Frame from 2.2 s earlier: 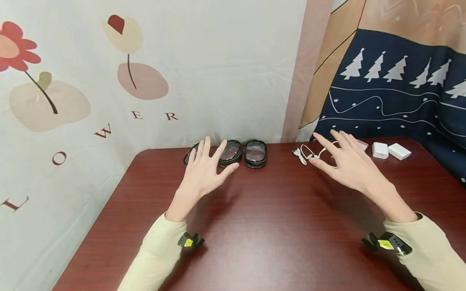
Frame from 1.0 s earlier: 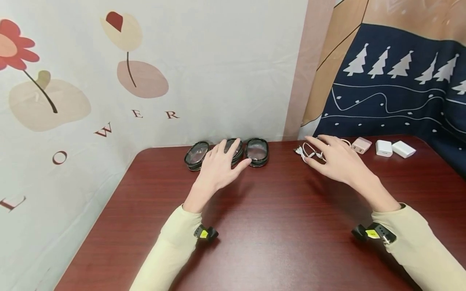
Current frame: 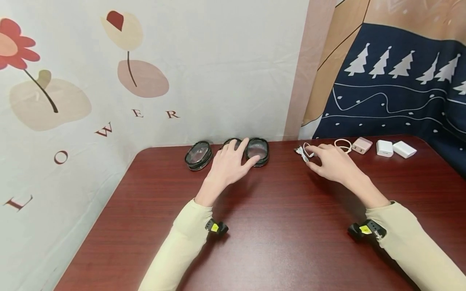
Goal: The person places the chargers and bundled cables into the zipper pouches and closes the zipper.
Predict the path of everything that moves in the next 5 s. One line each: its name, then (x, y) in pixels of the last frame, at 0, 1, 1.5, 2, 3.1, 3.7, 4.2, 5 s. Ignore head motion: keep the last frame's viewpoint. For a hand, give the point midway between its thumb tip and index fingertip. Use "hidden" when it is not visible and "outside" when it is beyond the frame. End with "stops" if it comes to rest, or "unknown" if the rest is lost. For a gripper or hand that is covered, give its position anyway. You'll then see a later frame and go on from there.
left hand: (246, 148) (252, 149) (256, 148) stops
right hand: (301, 155) (300, 161) (300, 161) (300, 164) (304, 164) (303, 166) (303, 167) (311, 171)

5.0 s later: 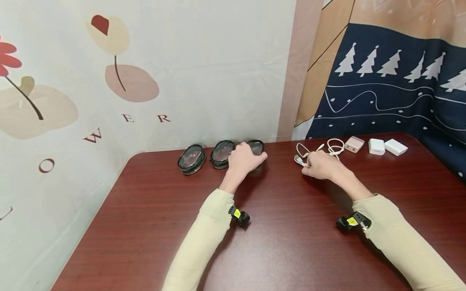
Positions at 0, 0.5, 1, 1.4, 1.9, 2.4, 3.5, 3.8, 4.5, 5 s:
clear zipper pouch with black trim: (256, 151) (256, 153) (256, 154) (256, 155) (257, 155) (257, 155) (260, 160) (261, 162) (264, 163) (267, 164)
small bundled white cable: (301, 162) (302, 158) (303, 153) (301, 150) (298, 143) (295, 141) (286, 146) (283, 148) (279, 151) (277, 152)
left hand: (249, 153) (250, 154) (248, 149) (247, 148) (248, 147) (248, 147) (251, 152) (252, 154) (258, 155) (259, 154)
right hand: (305, 172) (304, 167) (304, 161) (302, 157) (299, 150) (294, 150) (281, 157) (278, 159) (275, 161) (274, 162)

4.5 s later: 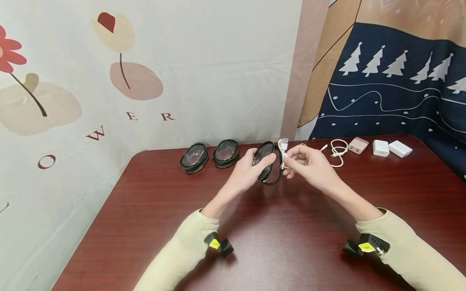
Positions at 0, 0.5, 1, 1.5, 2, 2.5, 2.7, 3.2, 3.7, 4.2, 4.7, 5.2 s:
small bundled white cable: (283, 150) (281, 152) (281, 154) (281, 158) (279, 163) (281, 168) (282, 169) (281, 169) (278, 171) (276, 170) stops
right hand: (278, 161) (277, 161) (277, 163) (277, 165) (276, 167) (275, 169) (276, 169) (276, 173) (275, 167) (279, 159) (290, 150) (305, 143)

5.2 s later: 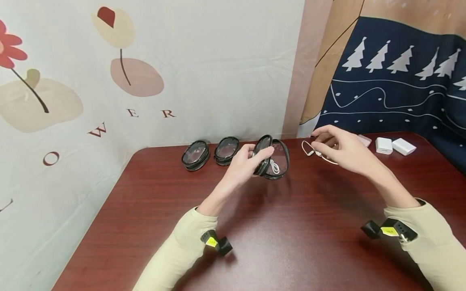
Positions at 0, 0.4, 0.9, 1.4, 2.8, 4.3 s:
right hand: (307, 140) (320, 132) (334, 125) (345, 123) (363, 129) (373, 145)

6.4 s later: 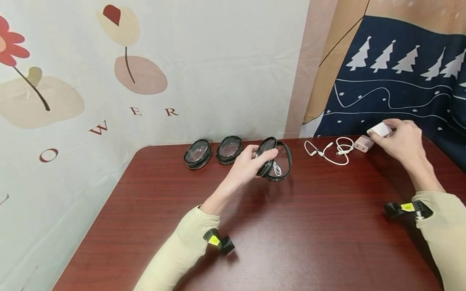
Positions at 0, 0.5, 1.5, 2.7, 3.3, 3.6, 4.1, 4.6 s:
white square charger: (379, 131) (373, 126) (356, 121) (325, 134) (314, 142) (309, 146) (302, 152) (298, 156)
right hand: (374, 127) (367, 123) (349, 119) (318, 134) (306, 143) (301, 147) (293, 153) (289, 156)

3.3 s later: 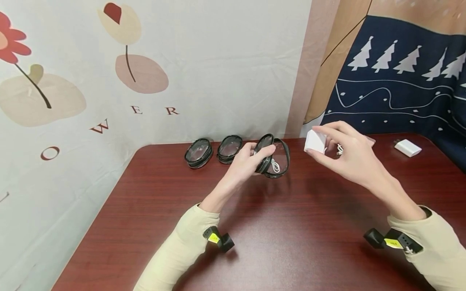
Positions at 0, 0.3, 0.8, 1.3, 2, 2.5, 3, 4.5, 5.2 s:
clear zipper pouch with black trim: (273, 156) (274, 157) (274, 157) (275, 157) (277, 161) (280, 163) (281, 165) (281, 167) (280, 163)
small bundled white cable: (275, 166) (276, 166) (277, 167) (277, 169) (281, 172) (283, 174) (282, 177) hidden hidden
white square charger: (315, 142) (310, 146) (303, 152) (299, 156) (295, 158) (293, 162) (290, 168) stops
left hand: (263, 148) (263, 148) (264, 149) (265, 149) (269, 152) stops
right hand: (307, 143) (302, 146) (294, 153) (290, 156) (285, 160) (283, 163) (280, 168) stops

